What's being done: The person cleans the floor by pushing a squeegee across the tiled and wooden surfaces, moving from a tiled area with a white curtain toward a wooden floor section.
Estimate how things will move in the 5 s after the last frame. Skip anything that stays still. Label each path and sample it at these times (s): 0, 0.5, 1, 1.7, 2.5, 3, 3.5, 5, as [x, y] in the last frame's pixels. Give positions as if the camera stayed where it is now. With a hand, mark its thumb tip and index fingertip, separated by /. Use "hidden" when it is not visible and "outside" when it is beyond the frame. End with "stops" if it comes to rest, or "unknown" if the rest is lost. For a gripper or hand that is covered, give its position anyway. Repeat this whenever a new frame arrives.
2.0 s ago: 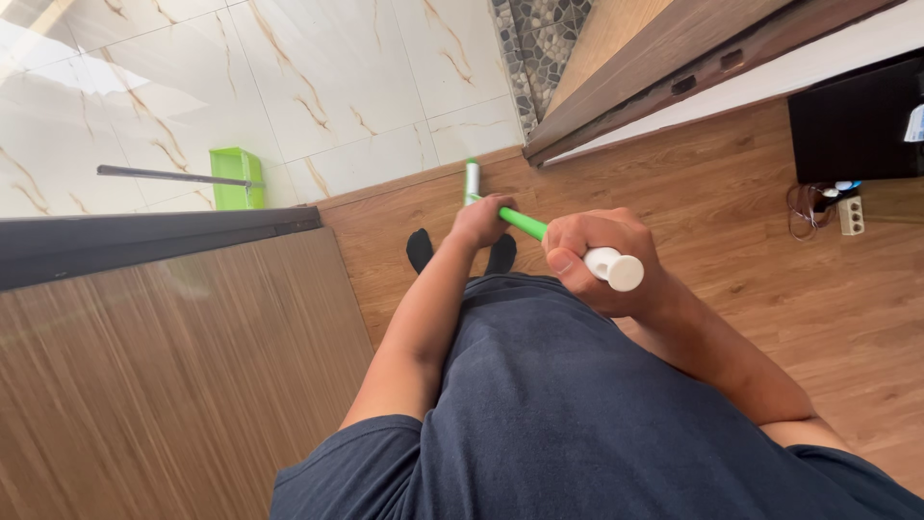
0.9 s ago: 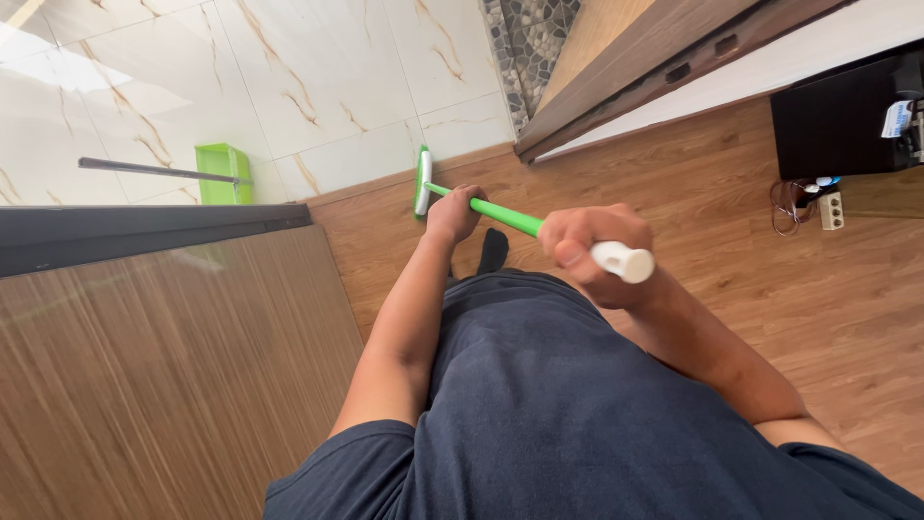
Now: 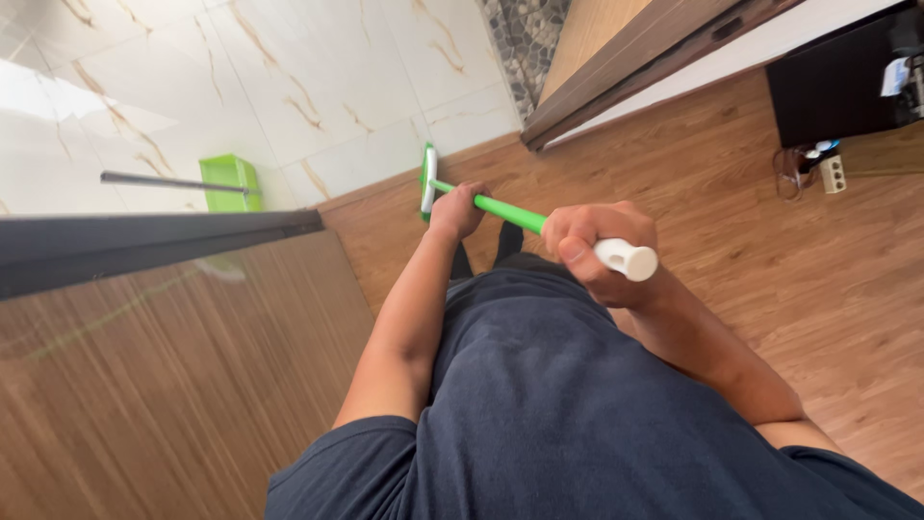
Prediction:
green and white squeegee broom: [504, 211] [526, 226] [529, 213] [568, 219] [597, 224] [604, 207] [606, 224] [677, 231]
left hand: [485, 204]/[487, 200] [514, 225]/[517, 218] [503, 208]/[505, 203] [531, 215]/[532, 209] [562, 227]/[562, 219] [554, 203]/[554, 198] [567, 226]/[567, 221] [619, 227]/[621, 222]
right hand: [561, 239]/[579, 260] [562, 260]/[584, 278] [612, 244]/[631, 263] [670, 253]/[692, 268] [696, 231]/[712, 252] [763, 235]/[777, 258] [718, 228]/[732, 251] [816, 267]/[829, 281]

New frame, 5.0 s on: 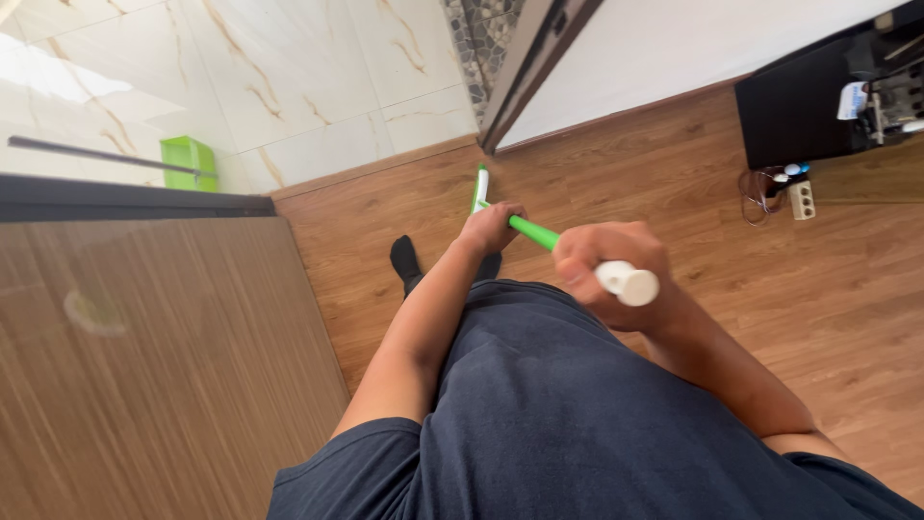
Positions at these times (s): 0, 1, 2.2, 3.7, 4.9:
green and white squeegee broom: [530, 230] [507, 226] [467, 225] [545, 219] [555, 224]
left hand: [518, 228]/[521, 223] [507, 229]/[511, 223] [471, 219]/[475, 218] [524, 218]/[526, 213] [526, 220]/[529, 213]
right hand: [562, 263]/[580, 279] [505, 252]/[522, 264] [461, 254]/[478, 276] [602, 240]/[621, 257] [645, 248]/[658, 273]

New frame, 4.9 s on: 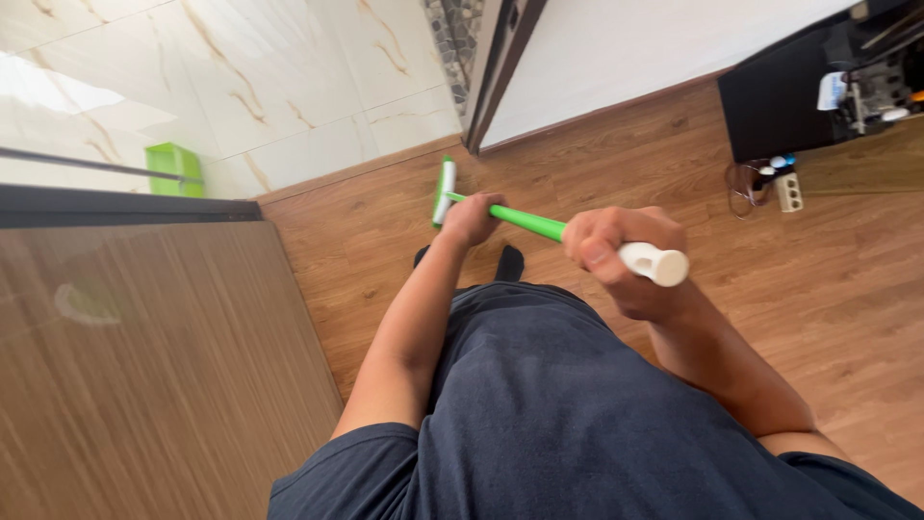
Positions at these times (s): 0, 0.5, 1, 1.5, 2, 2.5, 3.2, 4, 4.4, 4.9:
green and white squeegee broom: [520, 220] [531, 230] [529, 224] [511, 220] [537, 222] [538, 214] [550, 221] [581, 225] [597, 232] [556, 230]
left hand: [502, 217]/[504, 210] [518, 231]/[519, 226] [519, 221]/[521, 214] [499, 215]/[501, 212] [530, 223]/[534, 215] [518, 212]/[520, 207] [524, 218]/[527, 210] [543, 215]/[545, 212] [567, 230]/[570, 223] [532, 224]/[534, 219]
right hand: [584, 239]/[600, 264] [572, 249]/[591, 270] [570, 256]/[594, 279] [552, 243]/[573, 265] [559, 248]/[579, 263] [600, 236]/[617, 258] [620, 253]/[642, 273] [677, 266]/[701, 285] [664, 271]/[681, 282] [625, 266]/[646, 285]

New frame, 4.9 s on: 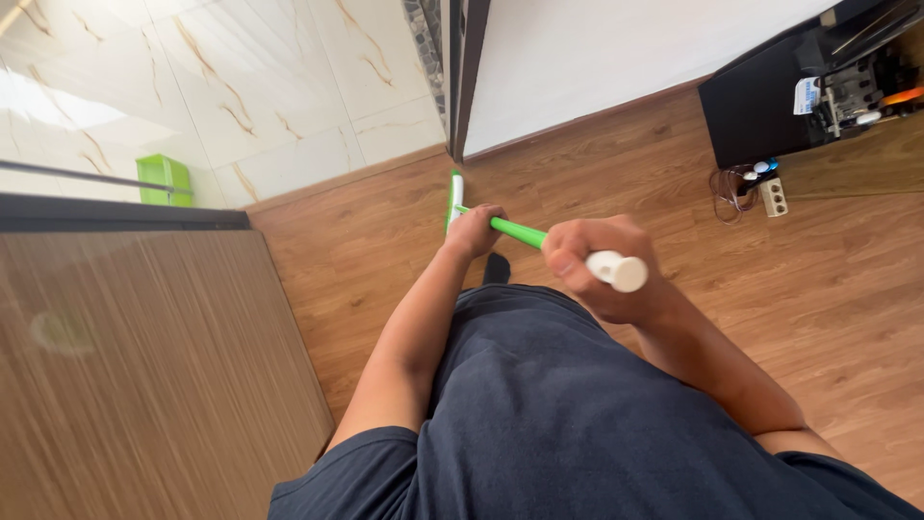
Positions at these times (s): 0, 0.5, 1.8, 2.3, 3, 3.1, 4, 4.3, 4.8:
green and white squeegee broom: [514, 231] [504, 239] [519, 235] [553, 246] [590, 254] [573, 255] [553, 251] [537, 240] [557, 247]
left hand: [501, 229]/[504, 224] [501, 244]/[504, 234] [501, 230]/[507, 228] [533, 246]/[538, 240] [567, 256]/[570, 251] [552, 259]/[557, 249] [529, 249]/[538, 243] [511, 235]/[516, 234] [535, 250]/[540, 245]
right hand: [553, 257]/[576, 276] [517, 247]/[538, 268] [560, 262]/[578, 278] [595, 278]/[618, 292] [651, 272]/[673, 294] [630, 271]/[647, 287] [598, 283]/[621, 297] [597, 280]/[620, 300] [604, 270]/[624, 289]

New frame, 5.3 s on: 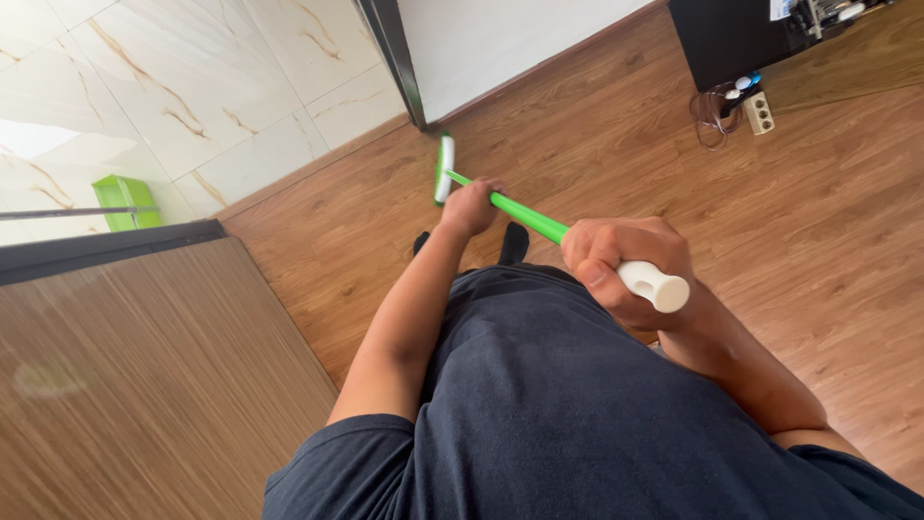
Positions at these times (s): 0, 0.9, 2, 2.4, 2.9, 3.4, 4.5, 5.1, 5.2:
green and white squeegee broom: [520, 212] [532, 215] [540, 216] [514, 217] [536, 220] [503, 214] [527, 215] [523, 212] [536, 210]
left hand: [496, 204]/[503, 199] [510, 212]/[511, 204] [521, 212]/[525, 203] [495, 209]/[499, 205] [518, 216]/[522, 207] [484, 206]/[487, 200] [516, 210]/[520, 200] [501, 205]/[504, 200] [514, 205]/[515, 197]
right hand: [577, 267]/[601, 284] [605, 251]/[621, 275] [588, 257]/[611, 277] [563, 261]/[591, 277] [579, 263]/[599, 283] [556, 256]/[578, 273] [553, 269]/[581, 282] [592, 253]/[615, 270] [604, 256]/[630, 273]

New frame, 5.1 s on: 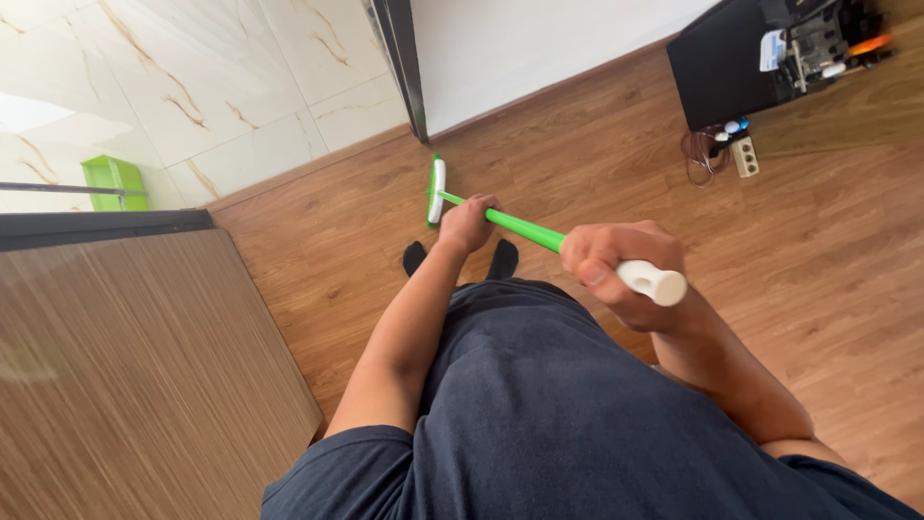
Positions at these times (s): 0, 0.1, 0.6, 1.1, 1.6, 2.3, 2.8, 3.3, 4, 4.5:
green and white squeegee broom: [517, 225] [530, 224] [526, 229] [567, 227] [570, 226] [557, 224] [548, 220] [509, 237] [504, 246] [574, 228]
left hand: [495, 218]/[499, 214] [508, 220]/[509, 212] [505, 222]/[508, 216] [545, 217]/[547, 210] [533, 216]/[534, 212] [526, 213]/[529, 210] [532, 212]/[534, 206] [495, 223]/[498, 219] [486, 231]/[491, 227] [553, 220]/[557, 212]
right hand: [582, 265]/[602, 283] [593, 268]/[617, 287] [577, 279]/[608, 291] [623, 294]/[653, 300] [670, 275]/[701, 286] [633, 269]/[665, 280] [588, 280]/[618, 286] [550, 294]/[582, 305] [542, 307]/[571, 317] [625, 286]/[657, 295]

